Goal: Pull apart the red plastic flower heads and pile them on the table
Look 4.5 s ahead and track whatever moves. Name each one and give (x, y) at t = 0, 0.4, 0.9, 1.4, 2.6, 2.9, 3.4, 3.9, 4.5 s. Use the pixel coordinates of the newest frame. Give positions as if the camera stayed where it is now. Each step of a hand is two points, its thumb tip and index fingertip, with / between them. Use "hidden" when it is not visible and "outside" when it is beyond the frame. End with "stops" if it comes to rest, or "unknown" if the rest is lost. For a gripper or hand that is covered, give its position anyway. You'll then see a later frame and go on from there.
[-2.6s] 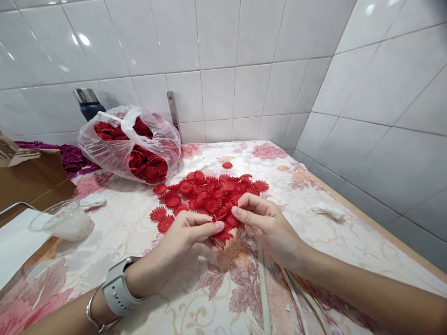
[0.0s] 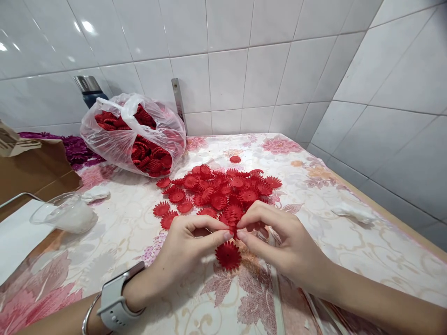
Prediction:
thin stack of red plastic flower heads: (233, 229) (235, 236) (236, 235) (239, 237) (236, 232) (236, 229) (234, 229) (234, 230) (253, 191)
left hand: (231, 234)/(233, 240) (232, 242)/(233, 250) (242, 246)/(243, 244) (235, 233)/(234, 249) (232, 237)/(242, 229) (228, 231)/(239, 228) (231, 231)/(234, 235) (237, 243)/(231, 245) (222, 212)/(216, 221)
right hand: (242, 231)/(240, 236) (236, 239)/(238, 241) (237, 239)/(240, 244) (241, 226)/(243, 235) (238, 228)/(240, 236) (240, 229)/(245, 238) (236, 238)/(238, 246) (232, 253)/(239, 250) (261, 191)/(264, 199)

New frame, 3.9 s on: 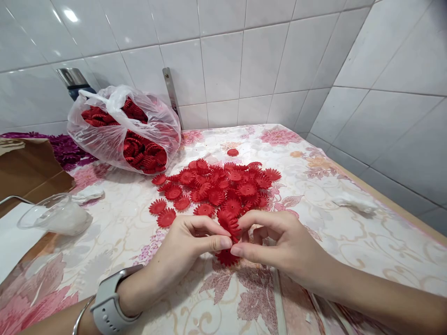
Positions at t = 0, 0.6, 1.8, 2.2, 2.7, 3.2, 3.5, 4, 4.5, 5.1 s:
stack of red plastic flower heads: (227, 254) (227, 254) (231, 229) (234, 230) (236, 234) (236, 232) (234, 226) (232, 229) (226, 218) (227, 223)
thin stack of red plastic flower heads: (230, 227) (251, 185) hidden hidden hidden hidden hidden hidden hidden hidden
red plastic flower head: hidden hidden hidden hidden hidden hidden hidden hidden (245, 198) (280, 153)
left hand: (234, 240)/(228, 242) (218, 209)/(212, 218) (233, 232)/(230, 246) (234, 240)/(232, 257) (236, 243)/(234, 258) (232, 234)/(231, 258) (231, 231)/(232, 254) (228, 241)/(216, 264) (223, 234)/(224, 259) (223, 234)/(223, 259)
right hand: (229, 251)/(237, 248) (258, 185)/(262, 193) (242, 236)/(237, 245) (240, 229)/(237, 234) (237, 228)/(238, 237) (243, 227)/(244, 240) (243, 221)/(243, 231) (242, 233)/(249, 250) (260, 198)/(261, 209) (286, 162)/(287, 170)

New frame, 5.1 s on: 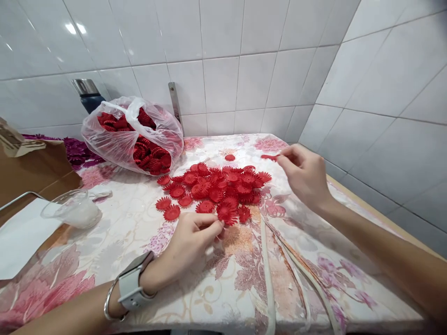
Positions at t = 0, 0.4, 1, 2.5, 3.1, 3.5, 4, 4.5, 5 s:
stack of red plastic flower heads: (227, 214) (228, 205) (240, 213) (231, 218) (225, 207) (235, 213) (233, 217) (226, 206) (205, 204)
red plastic flower head: hidden hidden hidden hidden hidden hidden (240, 215) (269, 162) hidden
left hand: (224, 221)/(224, 241) (227, 216)/(224, 233) (229, 214)/(232, 221) (223, 219)/(225, 223) (222, 210)/(219, 218) (233, 214)/(227, 229) (227, 221)/(224, 233) (218, 208)/(215, 221) (203, 196)/(196, 196)
right hand: (274, 164)/(275, 171) (246, 191)/(238, 191) (241, 204)/(239, 206) (234, 216)/(242, 221) (248, 193)/(254, 198) (239, 211)/(245, 218) (244, 208)/(252, 216) (275, 160)/(278, 165) (257, 185)/(258, 192)

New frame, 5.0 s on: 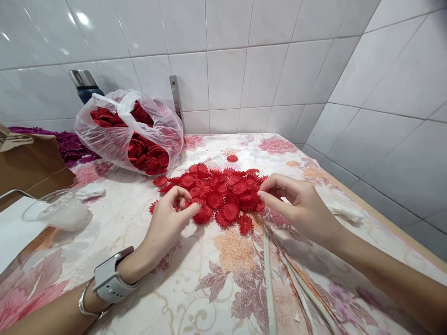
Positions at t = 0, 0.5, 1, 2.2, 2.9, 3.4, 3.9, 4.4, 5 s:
layered red plastic flower head: (229, 213) (229, 213) (231, 219) (232, 222) (230, 222) (235, 235) stops
left hand: (199, 203)/(191, 203) (184, 192)/(184, 192) (230, 233)/(224, 235) (229, 230)/(232, 232) (230, 233)/(229, 240) (233, 240)/(230, 243) (233, 241)/(234, 238) (232, 237)/(233, 241) (233, 236)/(228, 239)
right hand: (261, 194)/(262, 202) (255, 200)/(256, 208) (241, 222)/(241, 232) (238, 230)/(243, 240) (236, 230)/(235, 237) (236, 237)/(242, 239) (232, 241)/(239, 242) (230, 245)/(238, 244) (236, 224)/(241, 233)

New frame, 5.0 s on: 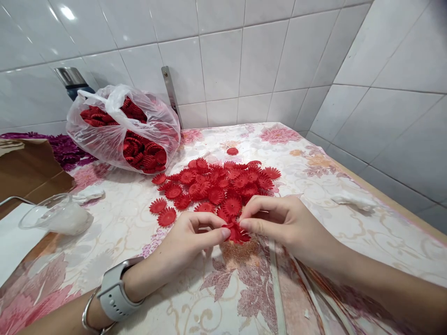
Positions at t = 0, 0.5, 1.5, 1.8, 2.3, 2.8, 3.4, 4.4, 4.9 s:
layered red plastic flower head: (237, 233) (228, 218) (230, 217) (240, 223) (231, 224) (233, 228) (232, 229) (235, 234) (235, 227)
left hand: (235, 234)/(231, 237) (227, 223)/(221, 232) (230, 223)/(233, 229) (232, 223)/(230, 232) (231, 227)/(231, 234) (230, 230)/(231, 235) (233, 237)/(233, 240) (231, 230)/(234, 237) (229, 226)/(233, 234)
right hand: (239, 222)/(245, 231) (270, 171)/(273, 179) (244, 217)/(238, 223) (234, 233)/(237, 231) (240, 224)/(237, 233) (236, 232)/(231, 235) (237, 228)/(234, 238) (233, 229)/(236, 235) (235, 228)/(238, 235)

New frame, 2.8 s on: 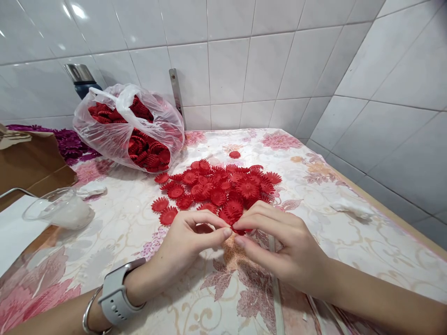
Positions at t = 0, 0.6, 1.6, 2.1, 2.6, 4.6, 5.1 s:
left hand: (233, 230)/(234, 235) (235, 237)/(236, 240) (234, 231)/(237, 237) (232, 226)/(235, 235) (237, 228)/(241, 238) (188, 180)/(189, 187) (157, 153)/(155, 146)

